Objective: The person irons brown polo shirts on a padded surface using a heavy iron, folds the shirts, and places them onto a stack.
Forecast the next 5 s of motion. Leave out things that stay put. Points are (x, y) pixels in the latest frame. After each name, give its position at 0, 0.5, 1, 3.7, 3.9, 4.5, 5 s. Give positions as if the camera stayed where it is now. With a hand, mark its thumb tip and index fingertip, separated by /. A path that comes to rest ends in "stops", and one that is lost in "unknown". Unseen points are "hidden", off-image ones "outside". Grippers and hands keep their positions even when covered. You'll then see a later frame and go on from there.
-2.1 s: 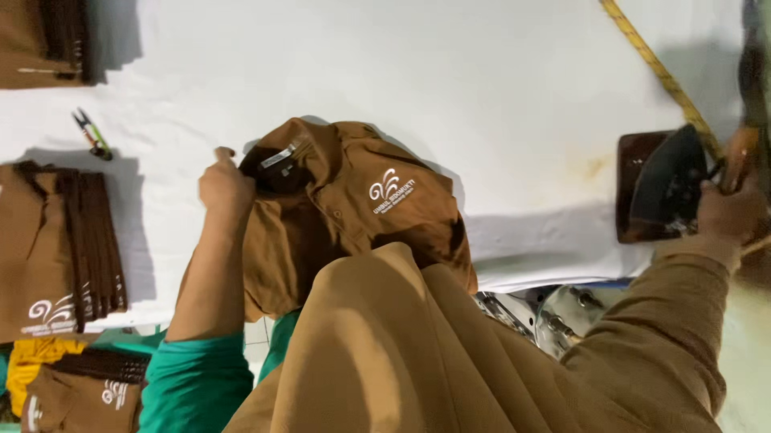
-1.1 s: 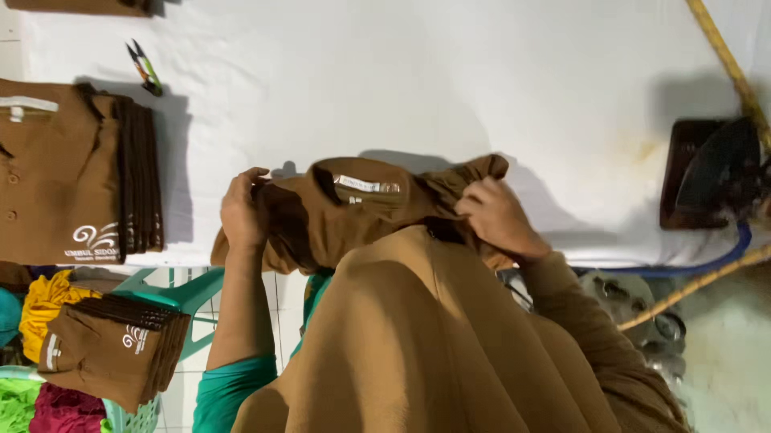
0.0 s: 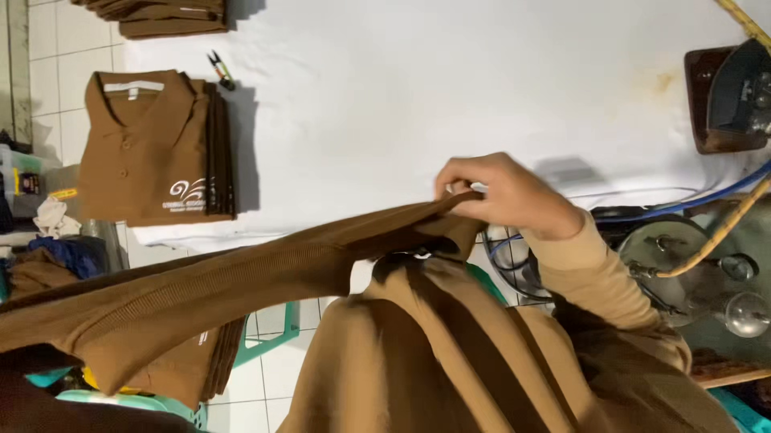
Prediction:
brown polo shirt: (241, 277) (245, 238) (272, 221) (458, 34) (451, 45) (448, 34) (443, 55)
right hand: (445, 209)/(441, 197) (491, 205)/(498, 178) (497, 199)/(502, 196) (333, 158)/(326, 151) (451, 150)/(442, 145) (655, 126)/(659, 130) (663, 159)/(667, 156)

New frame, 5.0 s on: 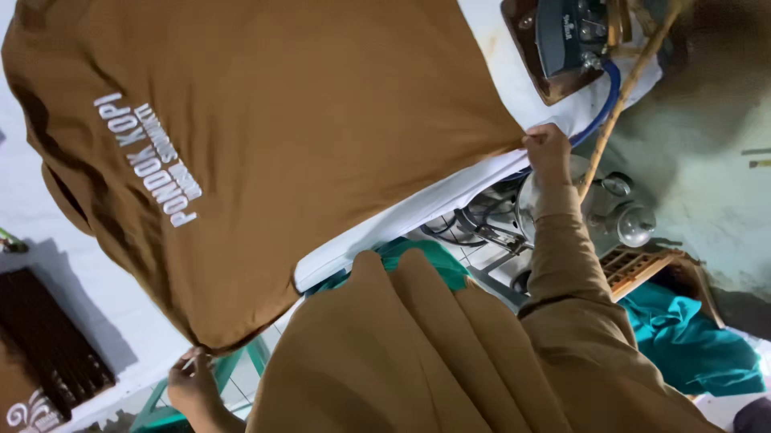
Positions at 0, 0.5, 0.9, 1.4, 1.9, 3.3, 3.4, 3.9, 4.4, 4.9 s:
brown polo shirt: (265, 126) (288, 118) (293, 95) (258, 76) (200, 74) (209, 78) (198, 80) (173, 92) (202, 95) (243, 100)
left hand: (198, 345)/(195, 354) (213, 358)/(223, 353) (216, 366)/(216, 369) (45, 179)/(79, 184) (43, 213)/(64, 208) (37, 177)/(36, 184) (31, 178)/(26, 183) (149, 292)/(150, 302) (117, 268)/(68, 270) (39, 129)/(19, 131)
right hand: (526, 136)/(528, 131) (514, 132)/(520, 127) (446, 107)/(468, 73) (309, 110)/(305, 77) (246, 124)/(233, 92) (174, 160)/(150, 132) (162, 167)/(140, 138) (128, 255)/(90, 247) (156, 222)/(118, 206) outside

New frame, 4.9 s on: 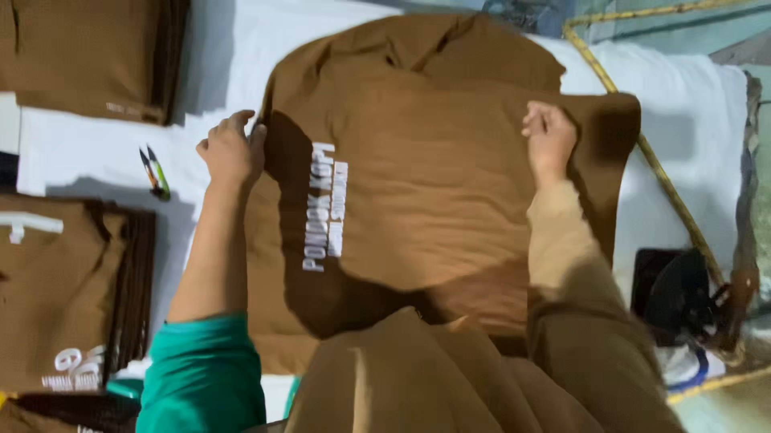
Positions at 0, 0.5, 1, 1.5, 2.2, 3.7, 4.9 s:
brown polo shirt: (428, 204) (419, 190) (441, 190) (440, 186) (443, 160) (429, 218) (441, 226)
left hand: (267, 129)/(251, 120) (266, 72)/(257, 70) (290, 31)/(277, 49) (356, 47)/(339, 52) outside (245, 357)/(237, 361) (203, 206)/(187, 195)
right hand: (529, 112)/(526, 107) (466, 11)/(462, 9) (708, 146)/(674, 143) (611, 114)/(659, 122) (609, 102)/(615, 90) (586, 346)/(595, 353) (505, 259)/(525, 233)

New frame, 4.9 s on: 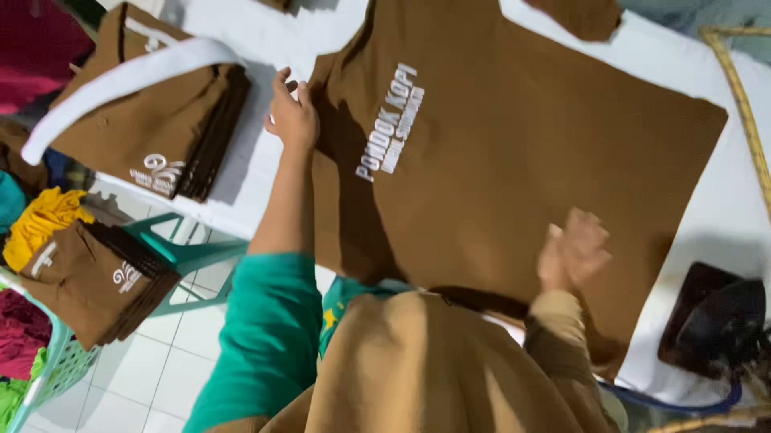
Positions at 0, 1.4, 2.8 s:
heavy black iron with wooden handle: (726, 337) (726, 337) (744, 327)
left hand: (300, 86)/(290, 75) (458, 165)/(461, 133) (483, 202)/(488, 165)
right hand: (550, 226)/(577, 208) (651, 253)/(688, 246) outside

